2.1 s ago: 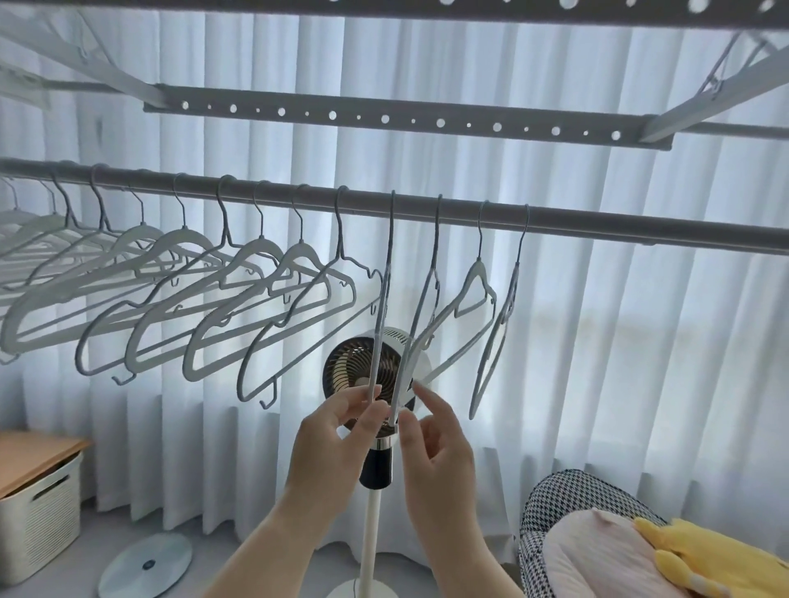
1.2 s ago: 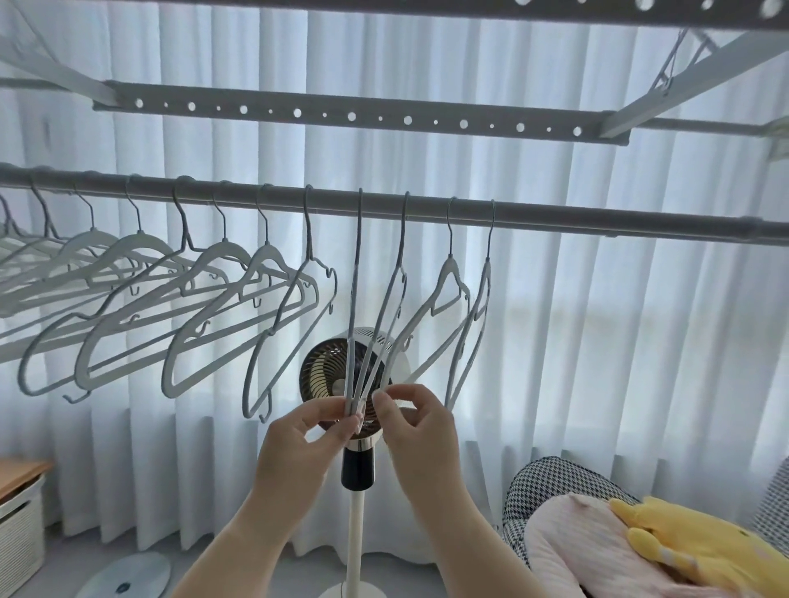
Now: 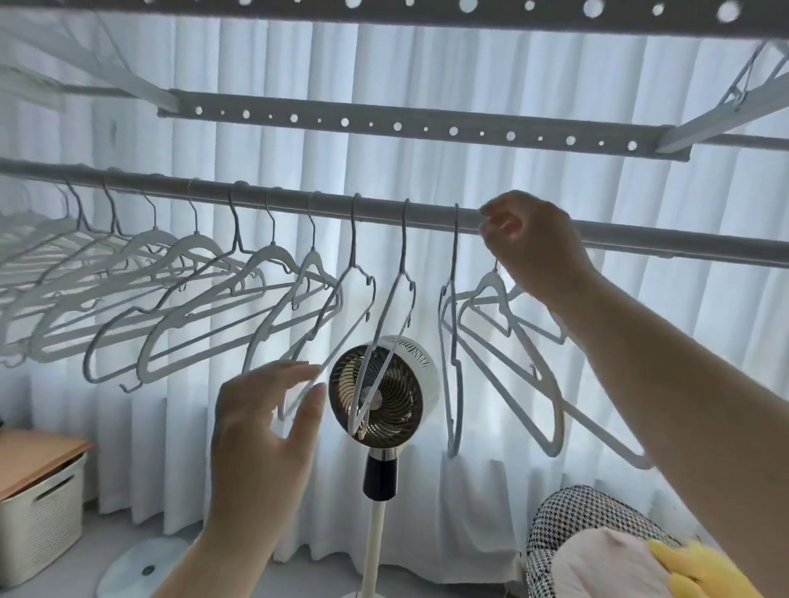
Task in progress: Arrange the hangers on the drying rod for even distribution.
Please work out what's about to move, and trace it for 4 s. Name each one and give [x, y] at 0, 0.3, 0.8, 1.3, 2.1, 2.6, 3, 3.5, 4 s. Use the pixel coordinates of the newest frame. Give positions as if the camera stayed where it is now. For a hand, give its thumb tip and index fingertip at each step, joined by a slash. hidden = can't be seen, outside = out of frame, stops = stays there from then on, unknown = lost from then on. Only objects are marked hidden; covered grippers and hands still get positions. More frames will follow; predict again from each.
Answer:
white plastic hanger: [570, 370] [539, 351] stops
gray metal hanger: [451, 364] [442, 353] [459, 361] [437, 357] [451, 355] stops
gray metal hanger: [385, 345] [385, 345] [385, 345] [385, 345] [385, 345] [385, 345] [385, 345] [378, 343] [367, 345]
gray metal hanger: [330, 335] [330, 335] [341, 326] [315, 333] [302, 336] [288, 328] stops
left hand: [326, 387]/[328, 367] [304, 370]/[291, 333] [309, 376]/[313, 356] [205, 367]/[204, 336] [182, 379]/[172, 338] [191, 367]/[197, 344] [207, 375]/[211, 350] [201, 371]/[206, 351] [210, 375]/[215, 351]
right hand: [481, 217]/[472, 210] [447, 227]/[449, 192] [444, 231]/[447, 191] [404, 238]/[404, 209] [275, 393]/[306, 362] [248, 380]/[252, 378] [377, 378]/[407, 347] [374, 398]/[389, 383] [346, 399]/[354, 391]

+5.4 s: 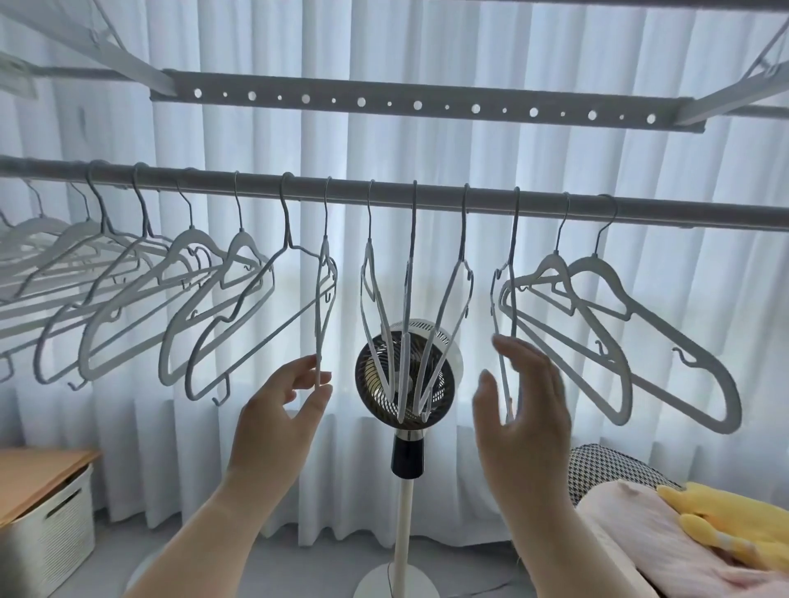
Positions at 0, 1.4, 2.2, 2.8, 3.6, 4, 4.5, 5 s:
white plastic hanger: [324, 308] [319, 308] [318, 315] [271, 304] [294, 307] [275, 306] [267, 308] [195, 303]
left hand: [327, 378]/[329, 355] [312, 374]/[312, 349] [282, 381]/[282, 353] [121, 352]/[110, 327] [171, 354]/[144, 329] [166, 353]/[140, 336] [147, 358]/[140, 337] outside
right hand: [485, 369]/[488, 333] [463, 390]/[469, 343] [463, 393]/[469, 336] [252, 358]/[276, 324] [301, 374]/[299, 333] [267, 357]/[278, 328] [247, 358]/[271, 333] [145, 349]/[152, 324]

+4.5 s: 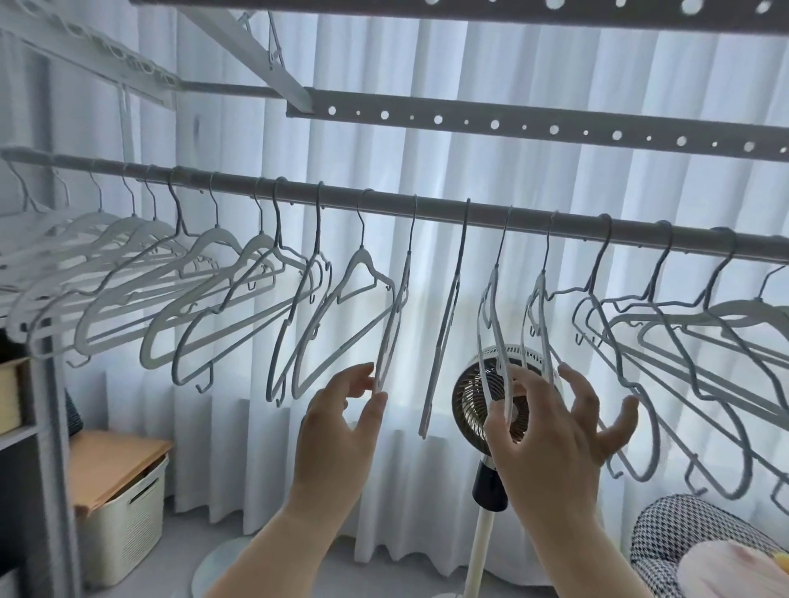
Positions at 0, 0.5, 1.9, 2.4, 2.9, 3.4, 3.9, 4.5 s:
white plastic hanger: [494, 345] [486, 346] [382, 327] [382, 327] [382, 327] [382, 327] hidden hidden
white plastic hanger: [394, 323] [378, 328] stops
gray metal hanger: [300, 323] [300, 323] [291, 319] [276, 313] [274, 312] [268, 304] [283, 325] [270, 328]
left hand: [383, 388]/[382, 367] [272, 403]/[265, 384] [264, 384]/[251, 372] [232, 375]/[221, 362] [222, 344]/[229, 308] [210, 343]/[213, 310] [94, 310]/[115, 293] [111, 341]/[102, 309]
right hand: [496, 400]/[507, 373] [454, 393]/[459, 367] [265, 385]/[264, 364] [246, 354]/[267, 318] [333, 246]/[348, 234] [349, 248]/[361, 238] [288, 230]/[287, 228] [258, 229]/[245, 227]

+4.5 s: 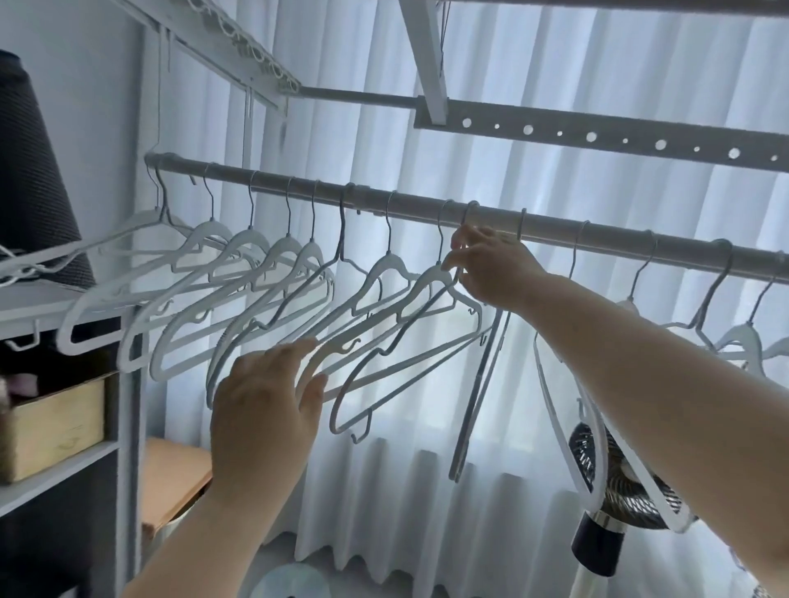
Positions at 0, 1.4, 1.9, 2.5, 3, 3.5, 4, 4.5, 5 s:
gray metal hanger: [413, 351] [420, 363] [418, 363] [431, 370] [442, 372] [449, 378] [447, 376] [451, 377] [402, 372]
white plastic hanger: [388, 330] [395, 345] [411, 353] stops
white plastic hanger: [351, 308] [351, 308] [339, 321] [343, 320] [358, 328] [378, 333] [383, 336] [392, 350] [310, 325]
gray metal hanger: [296, 321] [296, 321] [296, 321] [296, 321] [296, 321] [296, 321] [296, 321] [296, 321] [311, 330]
left hand: [311, 396]/[307, 359] [337, 370]/[332, 355] [259, 368]/[247, 334] [264, 365]/[259, 342] [293, 382]/[281, 347] [317, 390]/[303, 349] [321, 389]/[310, 351] [336, 403]/[283, 370] [260, 375]/[248, 347]
right hand: [459, 263]/[433, 258] [445, 290]/[432, 292] [446, 289]/[432, 290] [451, 295]/[432, 291] [464, 302]/[431, 303] [458, 311]/[420, 320] [458, 316]/[418, 326] [478, 305]/[423, 309] [385, 250]/[356, 246]

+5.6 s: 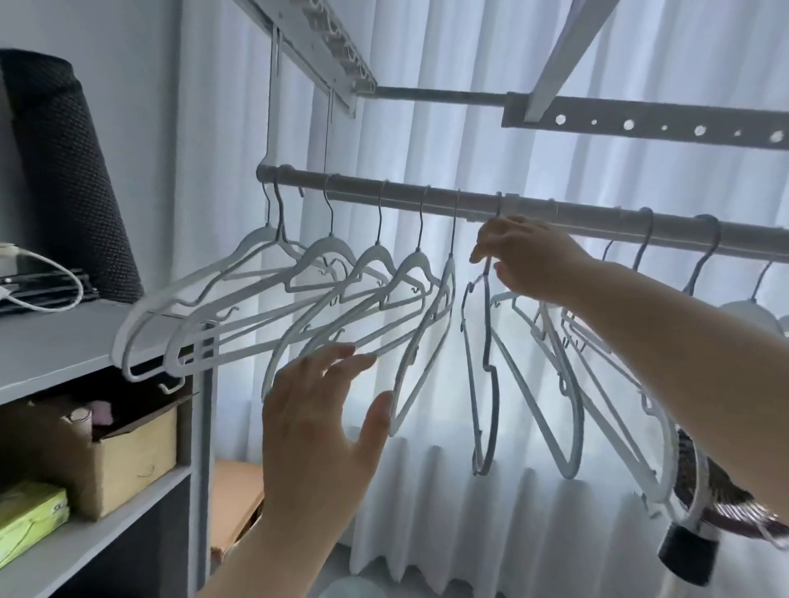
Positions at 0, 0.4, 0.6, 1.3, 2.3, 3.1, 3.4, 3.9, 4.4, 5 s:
gray metal hanger: [482, 370] [474, 369] [462, 364] [452, 364] [446, 364] [452, 370] [457, 373] [468, 370] stops
white plastic hanger: [425, 339] [425, 339] [425, 339] [418, 335] [435, 352] stops
white plastic hanger: [376, 318] [377, 320] [379, 323] [381, 321] [381, 321] [408, 324] [411, 327] [409, 325] [408, 325] [406, 343]
white plastic hanger: [339, 314] [339, 314] [339, 314] [339, 314] [339, 314] [339, 314] [339, 314] [339, 314] [339, 314] [370, 311]
left hand: [382, 387]/[373, 354] [336, 355]/[321, 332] [327, 370]/[320, 350] [388, 385]/[381, 392] [394, 372]/[376, 368] [390, 386]/[387, 350] [399, 380]/[405, 364] [408, 392]/[411, 368] [396, 387]/[398, 362] [381, 392]/[354, 362]
right hand: [493, 253]/[461, 248] [493, 250]/[467, 248] [492, 249]/[464, 248] [474, 279]/[452, 281] [471, 283]/[449, 291] [472, 284]/[455, 292] [477, 284]/[456, 290] [484, 287]/[457, 290] [488, 286]/[460, 291] [504, 267]/[459, 263]

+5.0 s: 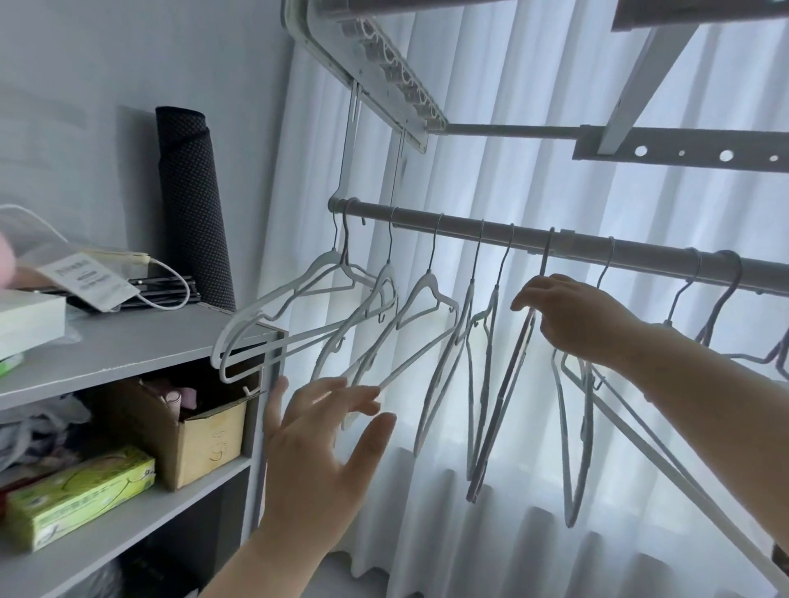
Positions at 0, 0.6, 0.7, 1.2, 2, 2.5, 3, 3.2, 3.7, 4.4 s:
gray metal hanger: [505, 401] [511, 419] stops
white plastic hanger: [446, 364] [446, 364] [446, 364] [446, 364] [436, 370] [446, 372] [449, 370] [459, 374] [451, 373] [451, 370]
white plastic hanger: [404, 335] [391, 345] [385, 349] stops
white plastic hanger: [296, 308] [260, 305] [255, 301] [229, 295] [170, 286] stops
left hand: [392, 411]/[380, 381] [230, 347]/[227, 340] [240, 342]/[231, 330] [238, 353]/[225, 331] [305, 403]/[299, 357] [313, 383]/[321, 351] [300, 376]/[306, 354] [298, 377]/[306, 356] [295, 374]/[302, 357] [292, 374]/[294, 348]
right hand: [550, 304]/[505, 296] [451, 258]/[426, 250] [436, 256]/[414, 249] [420, 265]/[405, 259] [409, 288]/[394, 282] [431, 300]/[416, 294] [438, 305]/[422, 305] [438, 307]/[422, 307] [439, 309]/[425, 311] [445, 309]/[427, 310]

